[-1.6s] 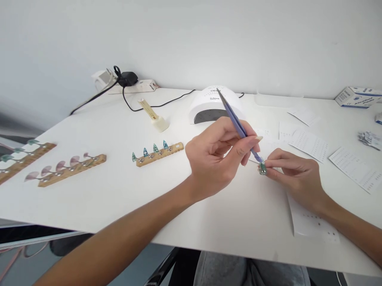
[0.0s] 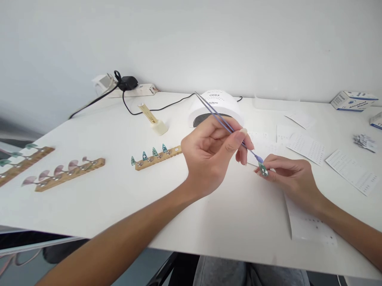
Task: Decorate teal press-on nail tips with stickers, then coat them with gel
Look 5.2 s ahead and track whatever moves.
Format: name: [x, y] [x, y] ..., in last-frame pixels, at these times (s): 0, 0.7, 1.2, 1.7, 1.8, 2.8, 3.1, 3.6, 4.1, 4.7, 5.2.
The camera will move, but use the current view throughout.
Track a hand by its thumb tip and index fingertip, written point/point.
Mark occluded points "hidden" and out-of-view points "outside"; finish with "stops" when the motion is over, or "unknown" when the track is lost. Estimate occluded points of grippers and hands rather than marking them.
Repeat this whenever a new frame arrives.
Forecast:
purple tweezers: [229, 128] [224, 122] [226, 122] [227, 123] [227, 123] [230, 141] [231, 143] [236, 147] [236, 163] [234, 158] [233, 155]
teal nail tip on a small stand: [264, 170] [253, 182] [251, 187] [254, 185] stops
sticker sheet with rows of small decals: hidden [265, 150] [265, 150] [265, 150] [265, 150] [267, 152] [270, 156] [274, 152] [272, 152] [286, 145] [302, 138]
sticker sheet with scattered stars: hidden [257, 143] [257, 143] [257, 143] [257, 143] [257, 143] [257, 143] [257, 143] [257, 143] [257, 143] [266, 153]
left hand: [250, 133]/[244, 138] [242, 120]/[235, 128] [243, 122]/[236, 128] [241, 123]/[236, 127] [241, 123]/[237, 128] [240, 128]/[241, 140] [241, 130]/[242, 141] [249, 143]/[242, 151] [250, 155]/[239, 160] [248, 149]/[238, 156] [245, 147]/[237, 154]
right hand: [259, 173]/[259, 172] [252, 181]/[251, 180] [244, 190]/[248, 191] [250, 187]/[250, 186] [250, 186]/[250, 186] [269, 154]/[272, 136] [267, 166]/[272, 133] [274, 150]/[267, 145] [272, 151]/[265, 146] [270, 154]/[270, 134] [267, 154]/[265, 146]

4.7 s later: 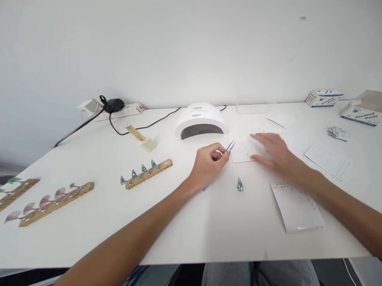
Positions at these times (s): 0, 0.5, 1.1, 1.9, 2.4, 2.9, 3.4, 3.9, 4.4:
purple tweezers: [219, 164] [219, 161] [220, 168] [220, 169] [223, 166] [226, 166] [227, 167] [227, 165] [230, 165]
sticker sheet with rows of small decals: [263, 145] [275, 137] stops
sticker sheet with scattered stars: [242, 151] [244, 154] [239, 156] [239, 156] [249, 144] [251, 142] [242, 149] [239, 155] [237, 157]
left hand: [231, 153]/[223, 160] [229, 151]/[222, 159] [232, 151]/[227, 162] [233, 152]/[227, 161] [235, 152]/[230, 161] [237, 157]/[233, 165] [237, 158]/[232, 167] [236, 161]/[232, 169] [237, 163]/[232, 172]
right hand: [254, 154]/[252, 136] [250, 155]/[250, 147] [259, 148]/[256, 142] [249, 154]/[255, 159] [249, 152]/[263, 157] [250, 151]/[266, 161] [249, 150]/[258, 163] [246, 153]/[251, 160] [245, 155]/[252, 164]

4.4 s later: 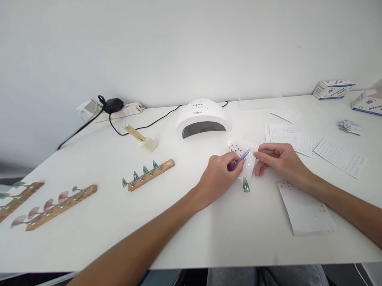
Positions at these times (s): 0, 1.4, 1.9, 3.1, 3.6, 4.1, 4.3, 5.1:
purple tweezers: [235, 164] [235, 164] [237, 164] [225, 147] [226, 148] [238, 170] stops
teal nail tip on a small stand: [246, 185] [246, 185] [246, 185] [246, 186] [252, 163] [254, 155] stops
sticker sheet with scattered stars: [244, 157] [243, 157] [244, 156] [248, 148] stops
left hand: [242, 162]/[238, 172] [243, 161]/[238, 172] [240, 157]/[235, 173] [233, 146]/[228, 150] [233, 146]/[229, 151] [244, 169]/[240, 174] [245, 170]/[241, 175] [246, 171]/[242, 176]
right hand: [251, 154]/[258, 163] [252, 153]/[256, 165] [252, 153]/[257, 163] [246, 189]/[241, 185] [254, 165]/[251, 167] [255, 157]/[253, 157] stops

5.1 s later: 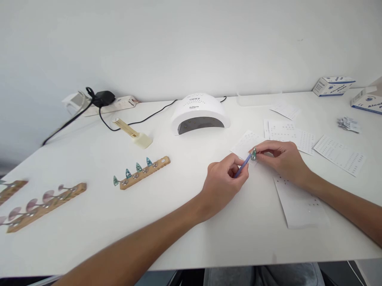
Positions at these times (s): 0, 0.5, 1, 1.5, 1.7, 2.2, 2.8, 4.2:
purple tweezers: [239, 171] [239, 172] [239, 173] [240, 172] [240, 172] [240, 171] [240, 170] [231, 158]
left hand: [245, 169]/[241, 174] [245, 169]/[242, 175] [246, 169]/[243, 174] [246, 169]/[243, 176] [246, 170]/[242, 175] [247, 169]/[243, 174] [247, 168]/[243, 175] [240, 155]/[242, 158]
right hand: [255, 155]/[252, 156] [254, 155]/[252, 156] [257, 153]/[252, 156] [260, 151]/[254, 155] [260, 151]/[254, 154] [260, 151]/[254, 157] [263, 148]/[254, 155] [260, 148]/[256, 147]

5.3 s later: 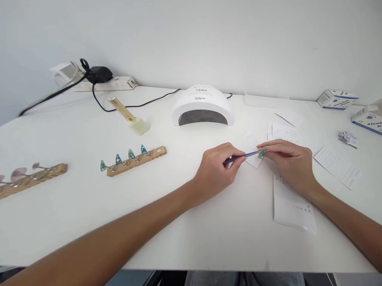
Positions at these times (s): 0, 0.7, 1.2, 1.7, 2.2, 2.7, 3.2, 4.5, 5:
purple tweezers: [235, 159] [235, 159] [235, 159] [232, 136] [224, 130] [226, 132] [225, 132] [234, 138] [224, 131]
teal nail tip on a small stand: [263, 153] [262, 153] [262, 153] [260, 158] [252, 179] stops
left hand: [243, 156]/[246, 159] [243, 156]/[246, 160] [243, 156]/[246, 159] [235, 136]/[236, 138] [239, 118]/[230, 125] [244, 128]/[233, 134] [236, 123]/[227, 131] [252, 140]/[241, 142] [239, 126]/[230, 133]
right hand: [264, 151]/[260, 153] [263, 151]/[260, 153] [262, 151]/[259, 152] [258, 158]/[257, 160] [249, 182]/[245, 181] stops

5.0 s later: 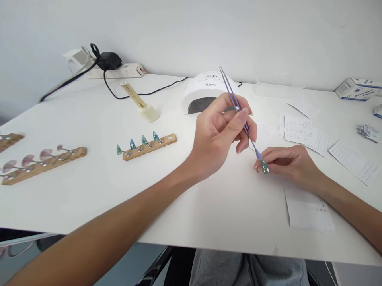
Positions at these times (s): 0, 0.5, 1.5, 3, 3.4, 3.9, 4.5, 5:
purple tweezers: [241, 114] [243, 117] [243, 115] [252, 121] [253, 122] [232, 107] [244, 125] [249, 130]
teal nail tip on a small stand: [264, 168] [264, 168] [264, 168] [255, 167] [256, 166] [265, 153] [263, 152] [266, 149]
left hand: [258, 108]/[247, 117] [267, 114]/[252, 121] [269, 113]/[255, 123] [268, 125]/[261, 129] [268, 128]/[262, 132] [247, 99]/[237, 107] [262, 122]/[261, 128] [259, 129]/[254, 136]
right hand: [260, 170]/[258, 169] [260, 170]/[258, 169] [259, 171]/[258, 169] [259, 169]/[258, 169] [260, 168]/[259, 168] [266, 158]/[261, 160] [265, 156]/[262, 158] [264, 151]/[263, 152]

